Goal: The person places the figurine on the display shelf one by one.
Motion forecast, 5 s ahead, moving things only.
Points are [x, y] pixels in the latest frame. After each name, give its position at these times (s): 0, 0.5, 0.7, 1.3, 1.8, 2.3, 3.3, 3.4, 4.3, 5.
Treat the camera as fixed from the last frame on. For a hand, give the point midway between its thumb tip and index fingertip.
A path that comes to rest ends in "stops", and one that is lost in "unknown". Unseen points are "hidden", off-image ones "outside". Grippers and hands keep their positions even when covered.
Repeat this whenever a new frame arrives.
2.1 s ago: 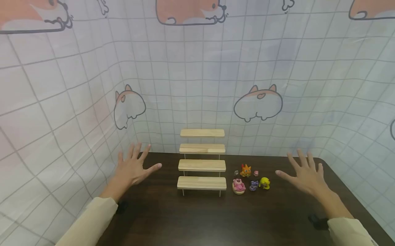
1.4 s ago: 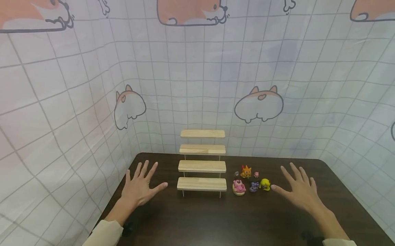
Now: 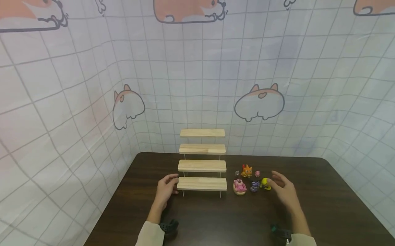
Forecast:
yellow figurine: [265, 183] [266, 182] [265, 182] [265, 182] [266, 182] [269, 179] [266, 171] [265, 170] [242, 171] [216, 178]
right hand: [267, 172] [264, 176] [263, 177] [263, 178] [264, 178] [267, 175] [264, 167] [262, 166] [240, 167] [216, 173]

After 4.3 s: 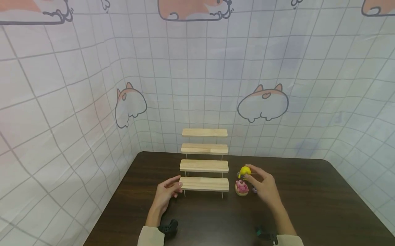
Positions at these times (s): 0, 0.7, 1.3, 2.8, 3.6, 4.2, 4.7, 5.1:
yellow figurine: [245, 172] [220, 178] [207, 177] [192, 160] stops
right hand: [243, 168] [218, 174] [205, 172] [191, 156] [189, 156] [189, 156] [194, 158] [206, 165]

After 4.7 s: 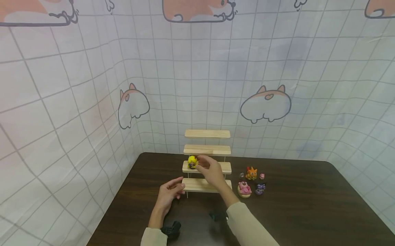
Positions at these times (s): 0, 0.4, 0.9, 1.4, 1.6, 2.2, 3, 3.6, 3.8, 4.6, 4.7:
right hand: [196, 159] [209, 167] [233, 170] [256, 167] [263, 168] [263, 175] [256, 182] [257, 182] [257, 182] [257, 178] [257, 177]

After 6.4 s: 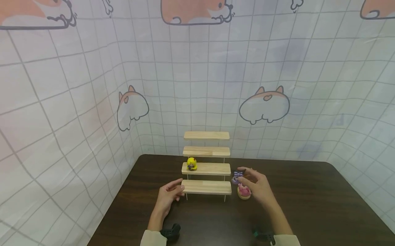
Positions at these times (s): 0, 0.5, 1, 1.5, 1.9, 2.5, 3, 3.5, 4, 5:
purple figurine with black ears: [238, 176] [224, 177] [215, 179] [210, 167] [207, 163] stops
right hand: [236, 172] [223, 174] [214, 175] [209, 163] [206, 159] [207, 158] [206, 158] [206, 158] [207, 160] [242, 172]

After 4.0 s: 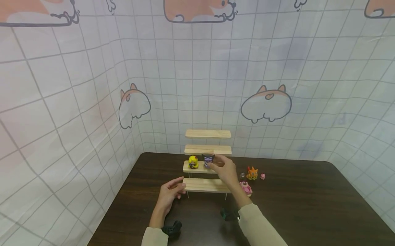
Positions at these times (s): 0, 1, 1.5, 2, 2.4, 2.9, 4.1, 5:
right hand: [209, 158] [243, 171] [246, 176] [243, 181] stops

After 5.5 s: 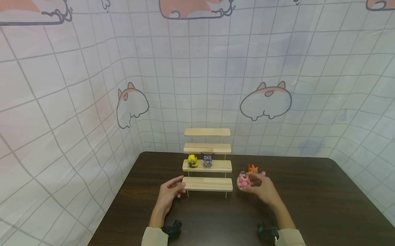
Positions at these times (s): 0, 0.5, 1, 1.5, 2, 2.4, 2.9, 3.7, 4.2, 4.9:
pink bear figurine: [244, 181] [242, 178] [239, 176] [235, 175] [230, 170] [228, 167] [226, 163] stops
right hand: [242, 179] [241, 175] [237, 174] [233, 173] [228, 169] [226, 165] [225, 161] stops

